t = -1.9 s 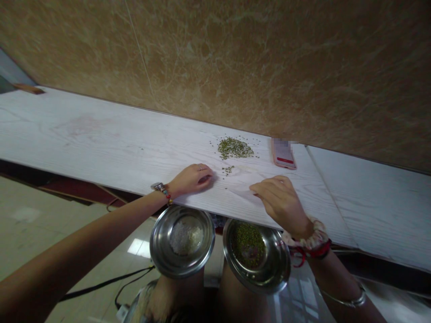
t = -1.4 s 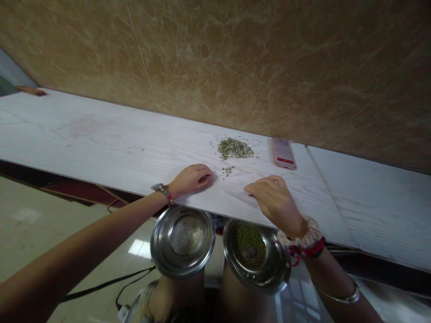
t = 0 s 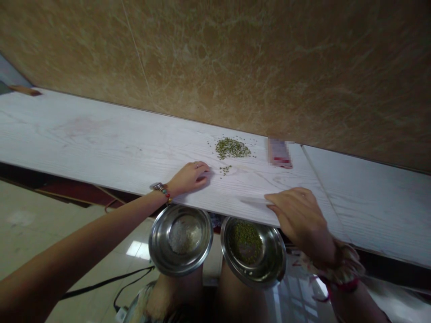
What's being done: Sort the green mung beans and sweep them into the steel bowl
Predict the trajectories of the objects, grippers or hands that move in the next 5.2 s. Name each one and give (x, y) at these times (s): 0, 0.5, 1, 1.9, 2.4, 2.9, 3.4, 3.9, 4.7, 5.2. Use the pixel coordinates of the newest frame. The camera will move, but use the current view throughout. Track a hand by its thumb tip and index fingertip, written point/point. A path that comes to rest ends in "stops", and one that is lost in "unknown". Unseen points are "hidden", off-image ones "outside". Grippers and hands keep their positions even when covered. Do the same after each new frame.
translucent plastic scraper card: (256, 200) (245, 177) (241, 174) (241, 166) (240, 167) (239, 167) (237, 166) (233, 170) (237, 170) (234, 177)
left hand: (206, 179)/(210, 174) (203, 175)/(206, 169) (203, 175)/(207, 168) (198, 168)/(199, 162) (198, 166)/(197, 162) (193, 166)/(197, 161) (187, 164)/(193, 159) (183, 160)/(185, 153) (188, 172)/(193, 163) (188, 171)/(192, 163)
right hand: (270, 204)/(261, 202) (255, 178)/(246, 176) (251, 174)/(243, 173) (252, 164)/(243, 165) (253, 166)/(244, 167) (250, 167)/(241, 167) (249, 168)/(239, 169) (246, 171)/(234, 172) (247, 170)/(235, 170) (244, 174)/(234, 175)

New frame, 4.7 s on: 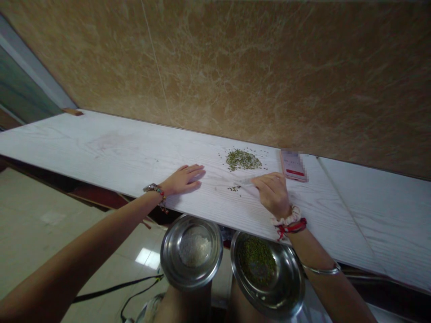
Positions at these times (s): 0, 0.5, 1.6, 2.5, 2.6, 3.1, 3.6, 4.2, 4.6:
translucent plastic scraper card: (248, 184) (244, 190) (251, 197) (254, 194) (258, 196) (266, 207) (262, 206) (258, 203) (259, 201)
right hand: (257, 184)/(245, 184) (255, 187)/(245, 189) (263, 193)/(252, 195) (267, 193)/(257, 194) (272, 195)/(262, 195) (283, 207)/(270, 206) (282, 209)/(267, 207) (277, 206)/(261, 203) (277, 203)/(264, 201)

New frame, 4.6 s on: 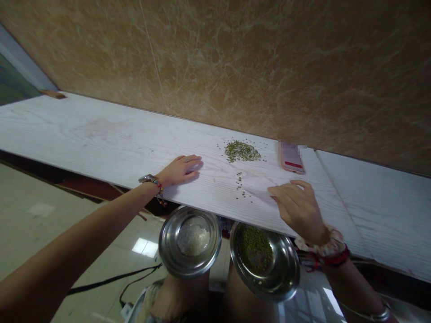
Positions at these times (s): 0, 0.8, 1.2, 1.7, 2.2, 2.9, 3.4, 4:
translucent plastic scraper card: (260, 192) (256, 191) (253, 190) (251, 193) (250, 193) (253, 200) stops
right hand: (278, 194)/(265, 192) (272, 192)/(258, 191) (267, 190)/(255, 189) (266, 193)/(251, 193) (266, 192)/(250, 192) (269, 197)/(254, 199) (269, 199)/(255, 204) (274, 198)/(260, 200)

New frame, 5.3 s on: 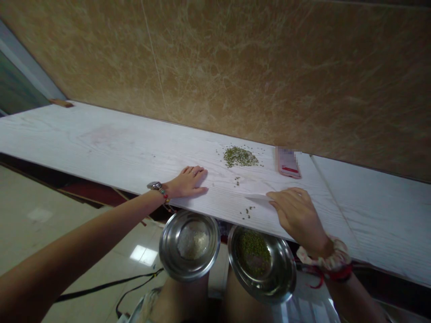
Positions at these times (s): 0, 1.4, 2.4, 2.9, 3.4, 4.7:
translucent plastic scraper card: (259, 198) (258, 205) (248, 179) (249, 179) (247, 184) (247, 191)
right hand: (273, 200)/(264, 198) (273, 208)/(262, 206) (256, 178)/(247, 176) (258, 178)/(250, 177) (257, 184)/(248, 182) (260, 191)/(246, 188)

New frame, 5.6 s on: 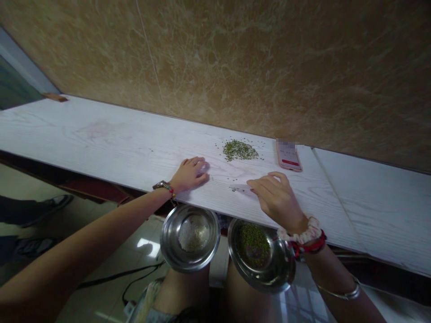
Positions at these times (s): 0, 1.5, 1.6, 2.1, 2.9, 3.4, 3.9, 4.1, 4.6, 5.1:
translucent plastic scraper card: (244, 187) (244, 189) (244, 190) (247, 193) (246, 203) (258, 216) (261, 200) (253, 188) (247, 187) (244, 188)
left hand: (206, 175)/(207, 167) (206, 174)/(207, 167) (206, 175)/(207, 167) (204, 174)/(206, 167) (209, 180)/(213, 174) (216, 188)/(214, 173) (217, 188)/(215, 174) (213, 181)/(215, 172) stops
right hand: (258, 188)/(243, 185) (259, 191)/(247, 191) (259, 192)/(245, 191) (262, 196)/(249, 193) (261, 200)/(250, 205) (276, 215)/(265, 218) (275, 200)/(264, 199) (266, 188)/(254, 186) (263, 189)/(249, 187) (259, 190)/(247, 188)

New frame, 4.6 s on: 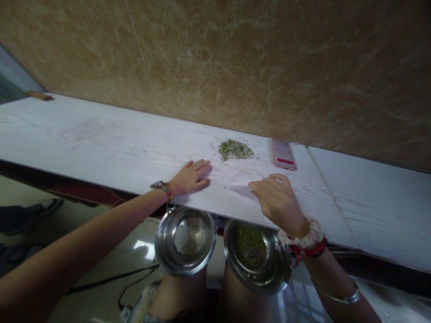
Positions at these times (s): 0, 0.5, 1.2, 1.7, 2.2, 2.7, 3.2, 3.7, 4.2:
translucent plastic scraper card: (243, 188) (240, 189) (246, 181) (241, 182) (244, 181) (245, 180) (242, 184) (249, 189) (256, 192)
left hand: (208, 180)/(212, 169) (208, 180)/(212, 169) (208, 180)/(211, 169) (208, 180)/(210, 169) (206, 179)/(210, 173) (204, 180)/(209, 175) (203, 180)/(209, 175) (206, 204)/(216, 200) (207, 226)/(210, 230)
right hand: (258, 190)/(245, 188) (255, 191)/(243, 189) (259, 181)/(248, 179) (255, 183)/(243, 180) (258, 183)/(247, 181) (257, 181)/(247, 178) (257, 185)/(244, 183) (257, 192)/(246, 189) (254, 240)/(239, 234)

